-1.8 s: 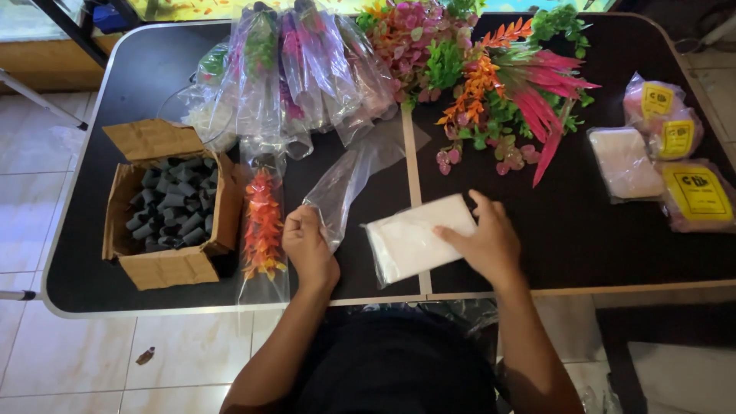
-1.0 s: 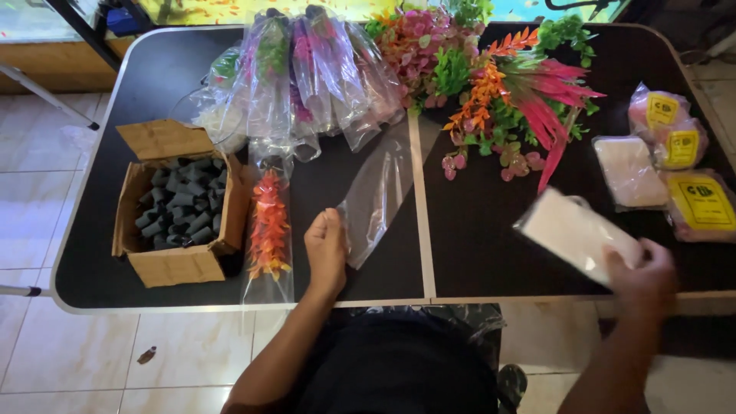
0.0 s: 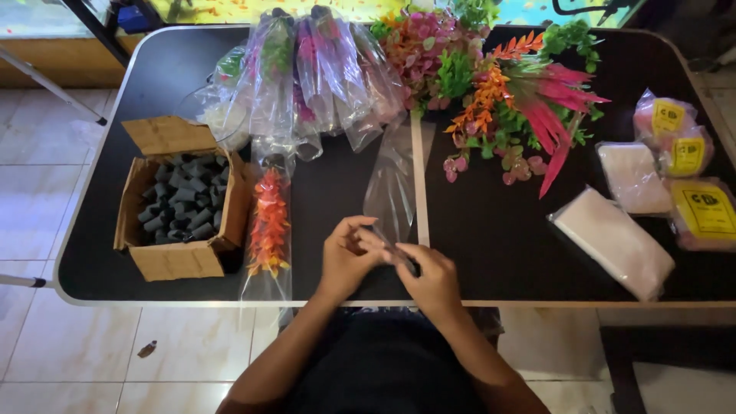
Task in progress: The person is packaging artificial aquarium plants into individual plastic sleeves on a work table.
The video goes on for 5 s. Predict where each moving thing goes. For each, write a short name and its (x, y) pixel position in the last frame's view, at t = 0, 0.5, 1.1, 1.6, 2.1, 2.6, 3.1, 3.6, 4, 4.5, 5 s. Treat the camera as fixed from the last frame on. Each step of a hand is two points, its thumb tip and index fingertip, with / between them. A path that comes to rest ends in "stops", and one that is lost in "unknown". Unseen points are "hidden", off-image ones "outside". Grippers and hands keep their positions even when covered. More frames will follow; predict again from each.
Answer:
clear plastic sleeve: (397, 187) (394, 188) (393, 195) (381, 188) (383, 212) (362, 222) (372, 229) (366, 223) (371, 225) (374, 227) (376, 229)
left hand: (393, 254)/(374, 219) (389, 250)/(373, 220) (386, 251)/(384, 239) (398, 262)/(399, 261) (395, 252)/(391, 266) (356, 225)/(359, 201) (327, 208)/(330, 203) (303, 199)/(304, 192) (284, 196)/(284, 192) (263, 191)/(271, 193) (282, 196)/(279, 194)
right hand: (393, 258)/(392, 244) (386, 253)/(387, 255) (418, 257)/(420, 275) (401, 253)/(393, 247) (436, 255)/(429, 214) (413, 269)/(415, 229) (431, 264)/(428, 222) (434, 268)/(442, 220) (443, 268)/(452, 219) (447, 273)/(457, 222) (450, 273)/(462, 220)

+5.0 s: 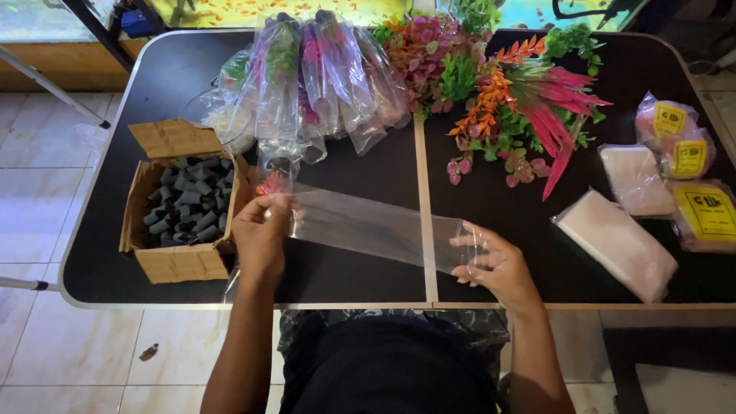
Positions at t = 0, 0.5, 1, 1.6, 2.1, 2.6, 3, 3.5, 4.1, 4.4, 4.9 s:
clear plastic sleeve: (379, 230) (385, 234) (386, 231) (381, 217) (370, 225) (368, 229) (367, 222) stops
pink and green round-leaf plant: (492, 153) (492, 153) (492, 153) (492, 153) (492, 153) (492, 153) (489, 153) (478, 182) (491, 182) (490, 183) (463, 195)
left hand: (286, 197)/(283, 195) (289, 201)/(284, 194) (287, 193)/(269, 177) (429, 294)/(459, 224) (426, 295)/(438, 226) (430, 292)/(436, 230) (430, 291)/(438, 232) (429, 291)/(435, 234) (430, 291)/(437, 231) (431, 290)/(438, 230) (433, 262)/(405, 180)
right hand: (453, 274)/(465, 221) (458, 274)/(467, 222) (456, 273)/(466, 223) (435, 271)/(440, 247) (429, 260)/(429, 247) (476, 209)/(475, 204) (455, 175)/(465, 178) (461, 239)/(467, 243) (478, 223)/(497, 188) (474, 193)/(482, 156) (447, 193)/(446, 185)

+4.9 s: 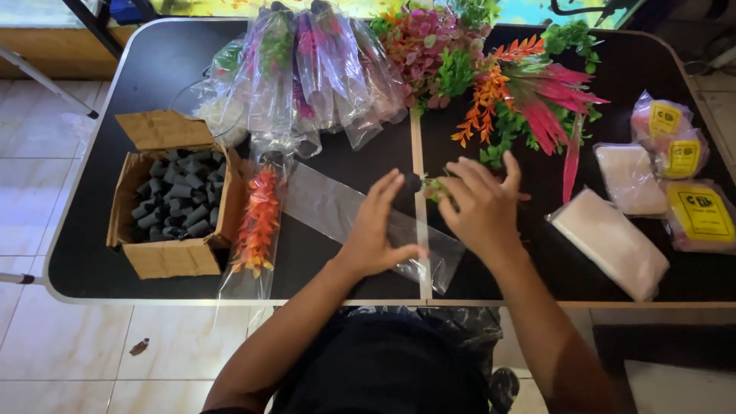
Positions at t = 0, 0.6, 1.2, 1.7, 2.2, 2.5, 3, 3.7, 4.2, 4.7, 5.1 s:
pink and green round-leaf plant: (460, 192) (442, 206) (441, 214) (438, 268) (426, 284) (416, 279) (520, 269) (508, 283) (495, 270) (475, 268) (468, 271)
left hand: (429, 260)/(403, 176) (412, 229)/(401, 183) (408, 225)/(399, 182) (413, 244)/(419, 205) (418, 232)/(414, 212) (414, 225)/(403, 208) (438, 295)/(443, 250) (435, 258)/(440, 245) (436, 252)/(444, 243) (436, 282)/(446, 237) (436, 266)/(444, 235)
right hand: (444, 190)/(444, 182) (423, 218)/(437, 169) (449, 232)/(457, 179) (472, 295)/(449, 194) (431, 245)/(404, 235) (398, 270)/(401, 240) (497, 284)/(509, 236) (495, 302)/(487, 254) (472, 288)/(475, 240) (449, 278)/(460, 245) (454, 290)/(464, 236)

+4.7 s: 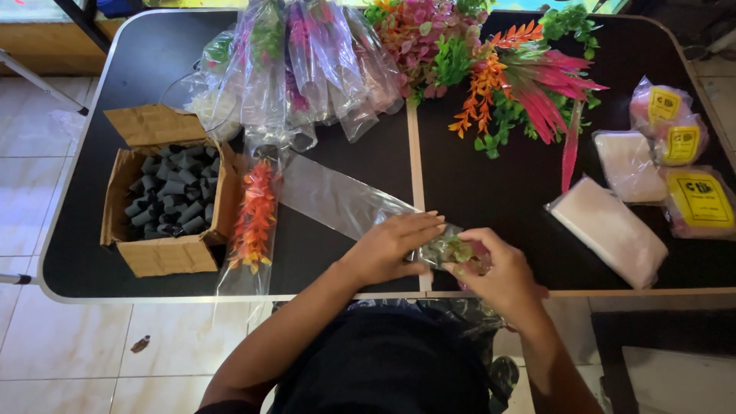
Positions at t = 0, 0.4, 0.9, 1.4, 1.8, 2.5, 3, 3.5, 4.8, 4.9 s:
pink and green round-leaf plant: (474, 260) (467, 263) (472, 266) (464, 266) (456, 268) (466, 266) (466, 265) (468, 259) (452, 261) (455, 262)
left hand: (435, 275)/(444, 230) (434, 258)/(442, 227) (434, 260)/(443, 226) (440, 266)/(447, 234) (439, 269)/(446, 233) (440, 263)/(443, 228) (439, 272)/(446, 236) (449, 277)/(453, 234) (438, 262)/(446, 232) (442, 267)/(448, 235)
right hand: (447, 271)/(458, 237) (453, 282)/(462, 228) (458, 285)/(457, 245) (448, 279)/(443, 245) (443, 306)/(462, 250) (458, 286)/(458, 242) (456, 280)/(456, 253) (465, 260)/(461, 242) (454, 266)/(439, 256) (455, 266)/(443, 256)

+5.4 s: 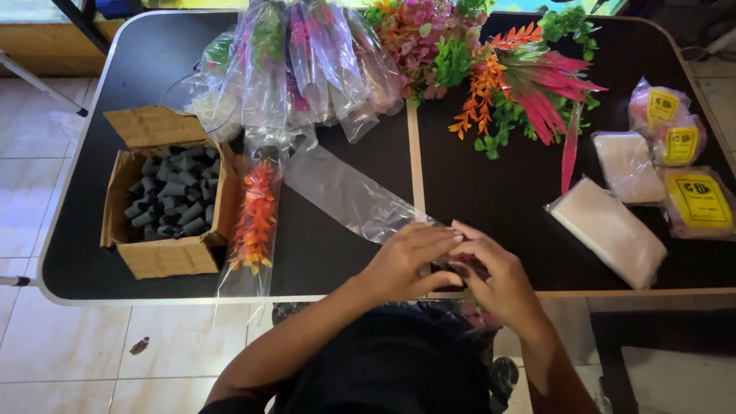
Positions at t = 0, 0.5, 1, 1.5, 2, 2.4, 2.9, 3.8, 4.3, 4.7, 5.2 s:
clear plastic sleeve: (370, 207) (442, 173) (420, 181) (421, 182) (421, 182) (421, 183) (420, 183) (424, 184) (424, 182) (423, 182) (415, 185)
pink and green round-leaf plant: (462, 265) (481, 259) (452, 255) (454, 248) (454, 248) (454, 247) (458, 250) (450, 245) (449, 242) (454, 234) (449, 229)
left hand: (463, 284)/(466, 240) (434, 238)/(440, 229) (445, 227)/(450, 232) (435, 227)/(439, 231) (423, 223)/(437, 227) (439, 226)/(444, 230) (442, 227)/(442, 229) (448, 229)/(455, 242) (450, 231)/(458, 246) (457, 239)/(463, 254) (458, 238)/(458, 260)
right hand: (456, 267)/(449, 256) (480, 260)/(498, 248) (451, 264)/(455, 251) (452, 259)/(449, 254) (458, 267)/(447, 260) (455, 262)/(453, 244) (456, 275)/(476, 257) (448, 274)/(464, 246) (452, 271)/(455, 242) (463, 260)/(472, 248) (448, 263)/(455, 241)

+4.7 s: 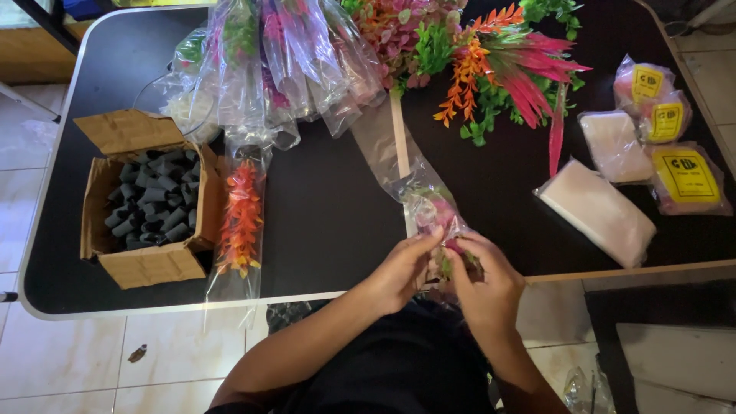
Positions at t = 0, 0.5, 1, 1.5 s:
clear plastic sleeve: (406, 176) (399, 179) (390, 181) (397, 181)
pink and green round-leaf plant: (440, 227) (436, 222) (430, 226) (426, 220)
left hand: (443, 231)/(451, 246) (444, 230)/(446, 253) (421, 196)/(435, 210) (450, 220)/(459, 223)
right hand: (451, 253)/(459, 240) (436, 256)/(442, 234) (417, 279)/(431, 243) (403, 282)/(421, 236)

